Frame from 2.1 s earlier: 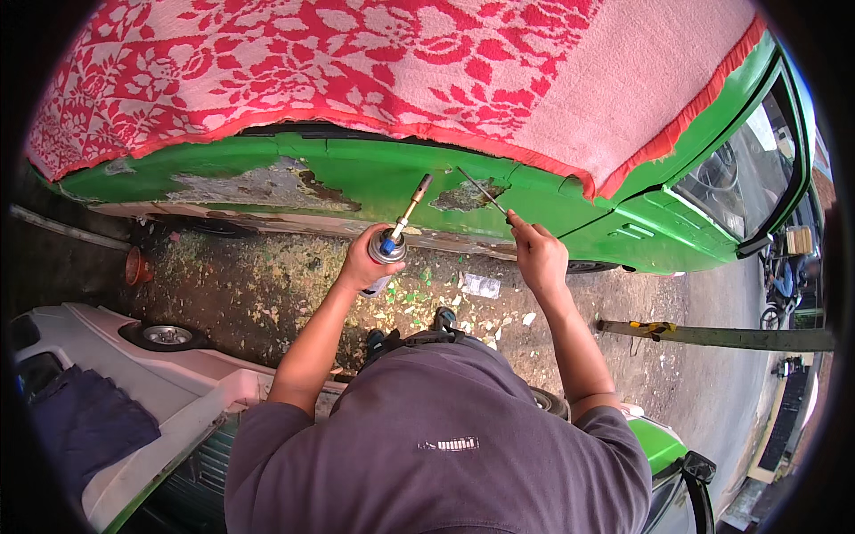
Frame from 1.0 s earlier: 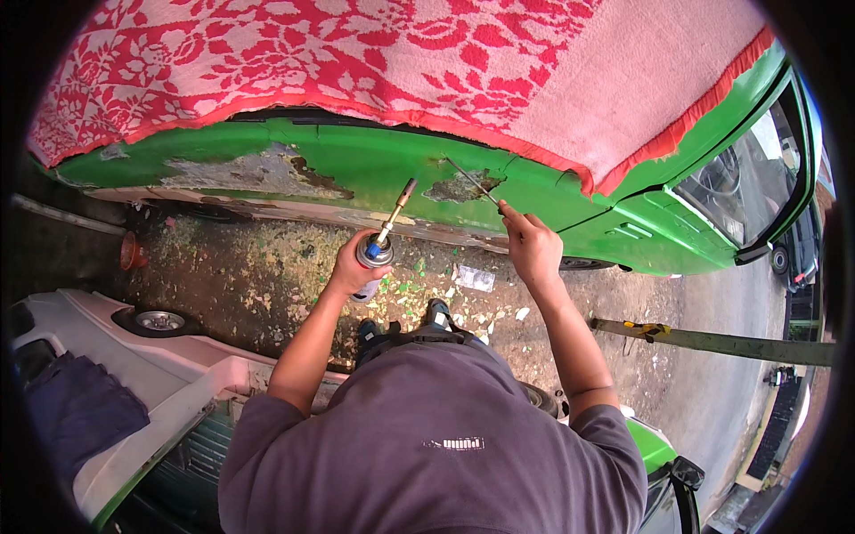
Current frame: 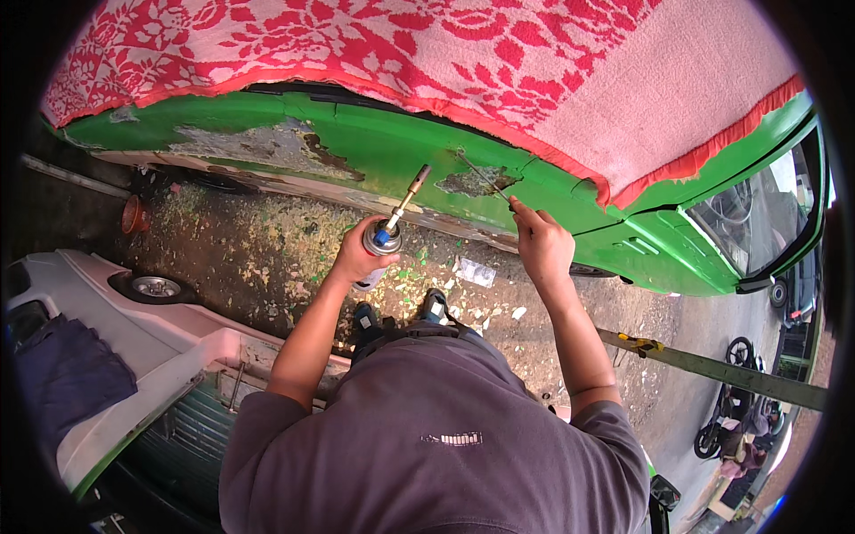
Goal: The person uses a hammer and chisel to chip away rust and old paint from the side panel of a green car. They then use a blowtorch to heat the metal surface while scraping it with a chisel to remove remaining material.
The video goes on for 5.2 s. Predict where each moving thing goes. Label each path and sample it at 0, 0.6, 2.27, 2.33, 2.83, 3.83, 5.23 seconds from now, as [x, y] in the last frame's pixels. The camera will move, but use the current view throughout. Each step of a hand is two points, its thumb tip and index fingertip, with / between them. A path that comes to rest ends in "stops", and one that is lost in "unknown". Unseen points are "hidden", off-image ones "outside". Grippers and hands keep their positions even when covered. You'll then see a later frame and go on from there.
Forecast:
gas canister blowtorch: [382, 236] [381, 242] [391, 248] [394, 252] [404, 242] [416, 234] [398, 244]
long thin chisel with dark handle: [497, 188] [500, 193] [489, 199] [494, 203] [503, 206] [520, 215] [518, 211]
left hand: [396, 258]/[386, 222] [395, 261]/[384, 225] [405, 271]/[394, 234] [407, 274]/[396, 236] [416, 264]/[406, 227] [428, 254]/[417, 219] [409, 266]/[399, 229]
right hand: [524, 221]/[516, 204] [520, 222]/[515, 205] [522, 234]/[515, 214] [518, 234]/[509, 215] [520, 231]/[514, 213] [537, 245]/[534, 226] [534, 240]/[535, 229]

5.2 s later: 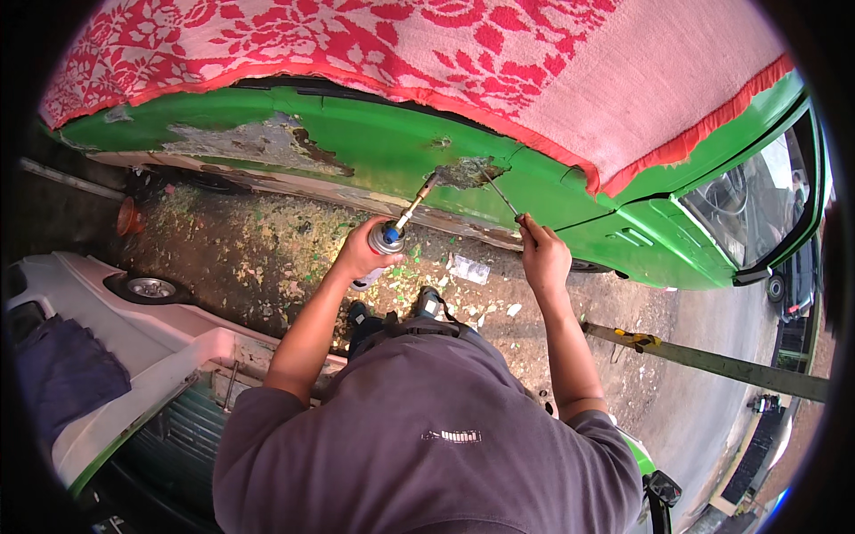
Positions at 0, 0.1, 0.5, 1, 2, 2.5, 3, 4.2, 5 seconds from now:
gas canister blowtorch: [387, 236] [385, 230] [388, 232] [383, 227] [379, 233] [385, 239] [381, 253] [391, 234] [389, 250]
left hand: [399, 258]/[388, 221] [397, 254]/[388, 217] [400, 252]/[389, 215] [394, 252]/[384, 214] [390, 259]/[379, 223] [402, 257]/[387, 228] [396, 273]/[381, 238] [407, 259]/[394, 227] [402, 271]/[391, 236]
right hand: [525, 230]/[525, 219] [513, 224]/[513, 211] [521, 228]/[522, 215] [520, 214]/[521, 202] [526, 215]/[527, 204] [530, 206]/[529, 197] [532, 217]/[531, 205] [522, 215]/[523, 204] [522, 209]/[521, 199]

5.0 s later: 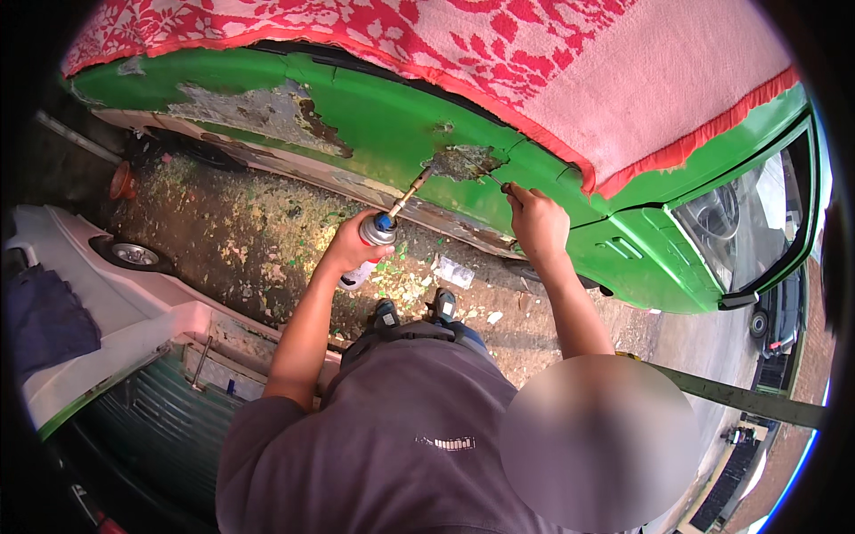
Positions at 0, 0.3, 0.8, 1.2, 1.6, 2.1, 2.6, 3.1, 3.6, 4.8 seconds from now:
gas canister blowtorch: [378, 228] [371, 227] [366, 220] [376, 208] [366, 212] [365, 214] [354, 218] [355, 215] [359, 214] [364, 218]
long thin chisel with dark handle: [500, 184] [505, 179] [493, 181] [486, 183] [474, 189] [484, 185] [489, 189] [485, 192] [477, 186] [487, 210]
left hand: [389, 250]/[381, 214] [382, 247]/[373, 216] [378, 239]/[369, 210] [385, 228]/[377, 200] [378, 232]/[369, 201] [376, 234]/[368, 204] [367, 236]/[359, 209] [367, 237]/[360, 207] [369, 234]/[363, 204] [375, 235]/[368, 208]
right hand: [516, 198]/[516, 188] [520, 196]/[521, 189] [509, 199]/[511, 193] [503, 204]/[507, 197] [484, 206]/[487, 199] [498, 213]/[501, 205] [502, 212]/[504, 201] [499, 209]/[500, 199] [489, 202]/[489, 192] [503, 235]/[506, 224]

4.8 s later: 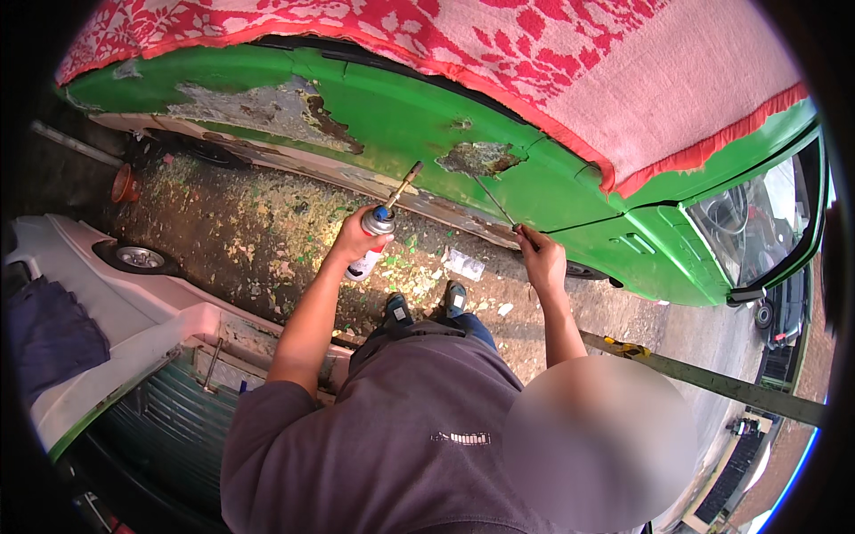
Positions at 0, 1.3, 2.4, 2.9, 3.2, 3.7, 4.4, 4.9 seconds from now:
gas canister blowtorch: [378, 220] [386, 216] [388, 207] [383, 205] [390, 195] [388, 191] [388, 191] [396, 194]
left hand: [390, 237]/[382, 209] [399, 233]/[391, 207] [402, 224]/[394, 196] [398, 222]/[389, 195] [402, 216]/[396, 182] [401, 210]/[393, 179] [402, 209]/[393, 178] [411, 212]/[401, 182]

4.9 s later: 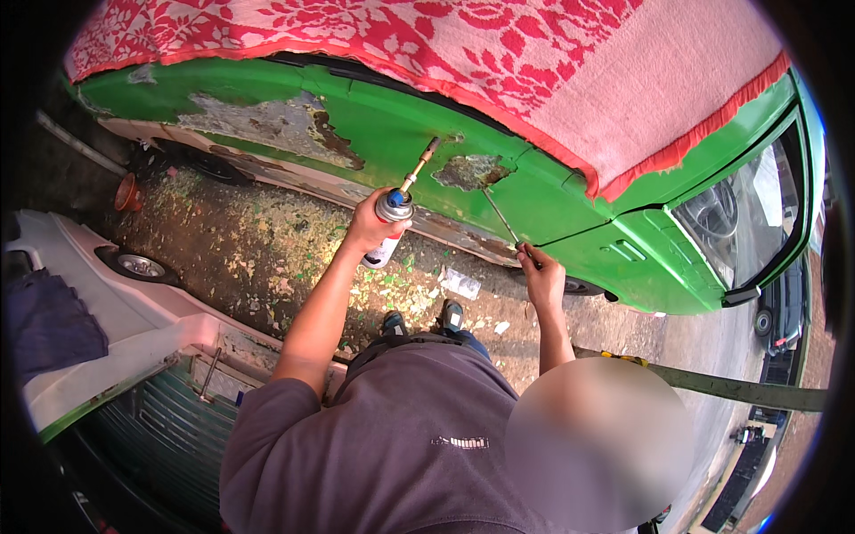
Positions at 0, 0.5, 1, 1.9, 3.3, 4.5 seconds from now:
gas canister blowtorch: [394, 206] [386, 206] [383, 208] [359, 226] [358, 223] [368, 223]
long thin chisel with dark handle: [508, 227] [505, 223] [505, 225] [469, 195] [473, 183] [479, 184]
left hand: [408, 223]/[399, 195] [400, 221]/[389, 195] [397, 224]/[388, 199] [374, 240]/[364, 217] [372, 237]/[361, 209] [381, 239]/[372, 209]
right hand: [522, 255]/[526, 246] [520, 252]/[525, 241] [519, 253]/[524, 244] [484, 229]/[482, 204] [489, 222]/[484, 199] [498, 226]/[494, 204]

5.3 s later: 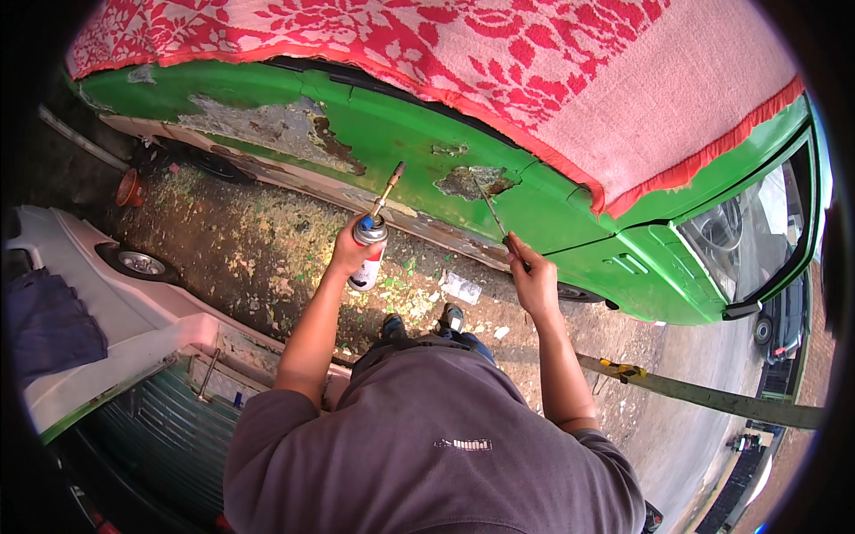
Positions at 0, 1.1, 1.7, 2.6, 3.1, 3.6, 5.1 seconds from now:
gas canister blowtorch: [370, 231] [375, 224] [366, 234] [345, 227] [355, 229] [352, 231] [326, 199]
long thin chisel with dark handle: [498, 220] [492, 224] [490, 198] [489, 181] [477, 181] [477, 187] [473, 190]
left hand: [384, 245]/[375, 219] [389, 239]/[380, 212] [379, 247]/[370, 223] [360, 240]/[350, 213] [370, 243]/[361, 216] [366, 245]/[356, 216] [340, 205]/[330, 187]
right hand: [514, 256]/[513, 235] [507, 262]/[509, 240] [511, 239]/[506, 216] [517, 214]/[505, 196] [507, 207]/[491, 187] [503, 210]/[487, 191] [493, 226]/[489, 203]

